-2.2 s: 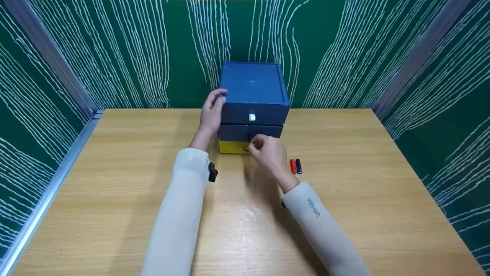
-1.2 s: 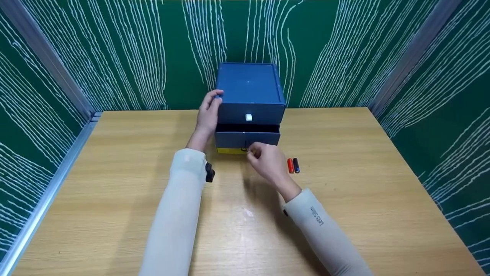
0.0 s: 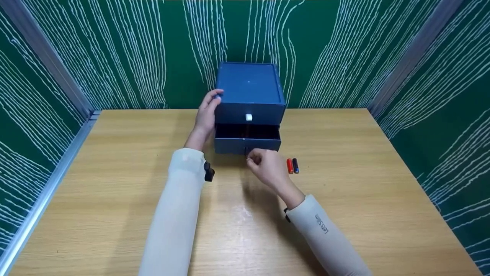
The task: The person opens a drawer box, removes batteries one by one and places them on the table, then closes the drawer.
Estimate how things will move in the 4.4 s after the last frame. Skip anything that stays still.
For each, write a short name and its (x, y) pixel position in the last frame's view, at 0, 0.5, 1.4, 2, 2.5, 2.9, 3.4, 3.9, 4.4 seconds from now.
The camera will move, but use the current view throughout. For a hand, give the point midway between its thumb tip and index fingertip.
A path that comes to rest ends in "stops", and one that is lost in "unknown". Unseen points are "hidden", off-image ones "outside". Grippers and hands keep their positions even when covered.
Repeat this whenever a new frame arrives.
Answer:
blue-gray drawer with a loop pull: (246, 143) (246, 146) (247, 151) (246, 152) (247, 155) (247, 156) (247, 157) stops
red battery: (247, 133) (247, 134) (248, 138) (248, 140) (248, 141) (248, 142) (248, 144) stops
black and red battery: hidden (244, 136) (243, 139) (243, 141) (243, 143) (244, 143) stops
right hand: (258, 159) (258, 165) (259, 170) (258, 173) (260, 174) (259, 176) (260, 178) stops

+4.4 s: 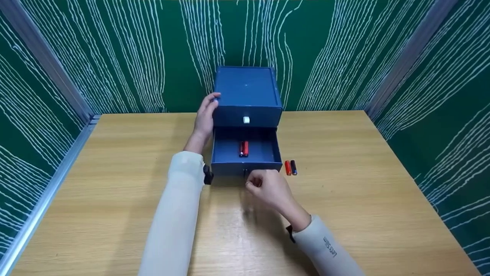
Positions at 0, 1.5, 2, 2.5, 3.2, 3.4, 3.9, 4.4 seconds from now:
right hand: (258, 184) (265, 168) (270, 156) (269, 143) (263, 139) (260, 139) (253, 140) (253, 143)

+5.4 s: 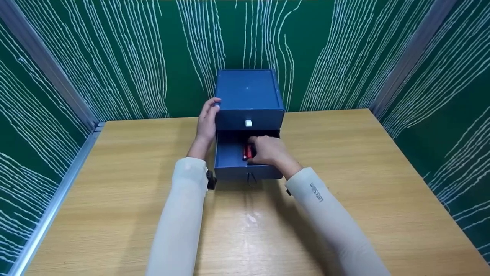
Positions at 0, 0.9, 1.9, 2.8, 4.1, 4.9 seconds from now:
red battery: (249, 152) (249, 152) (248, 150) (248, 147) (260, 147) (272, 147)
right hand: (258, 150) (258, 152) (257, 149) (256, 147) (269, 147) (280, 145)

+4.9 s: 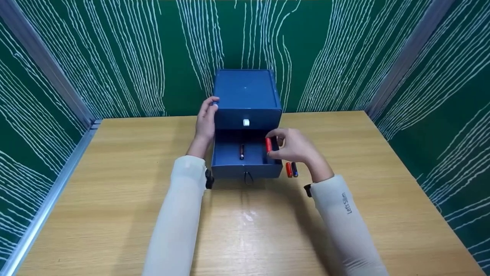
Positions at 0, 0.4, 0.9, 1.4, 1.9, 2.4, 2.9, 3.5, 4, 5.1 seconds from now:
red battery: (269, 146) (275, 145) (279, 145) (283, 145) (284, 149) (285, 153) (284, 157) (284, 161) (284, 164) (284, 167)
right hand: (277, 144) (283, 144) (287, 145) (292, 145) (292, 149) (293, 153) (293, 156) (292, 161) (292, 165) (292, 167)

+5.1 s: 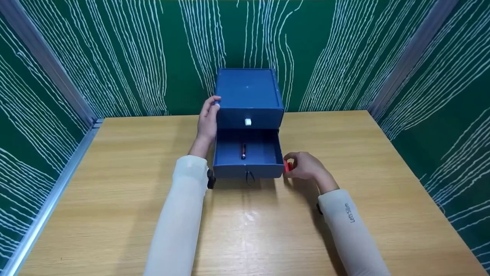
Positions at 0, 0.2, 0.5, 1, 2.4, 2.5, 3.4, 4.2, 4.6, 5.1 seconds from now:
right hand: (294, 167) (294, 167) (294, 168) (294, 167) (298, 168) (298, 168) (299, 163) (300, 150) (300, 142) (298, 138)

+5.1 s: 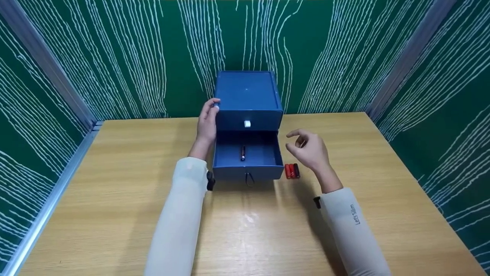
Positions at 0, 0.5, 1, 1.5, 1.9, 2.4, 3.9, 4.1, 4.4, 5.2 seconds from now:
right hand: (297, 139) (291, 136) (284, 137) (274, 139) (268, 142) (261, 144) (253, 151) stops

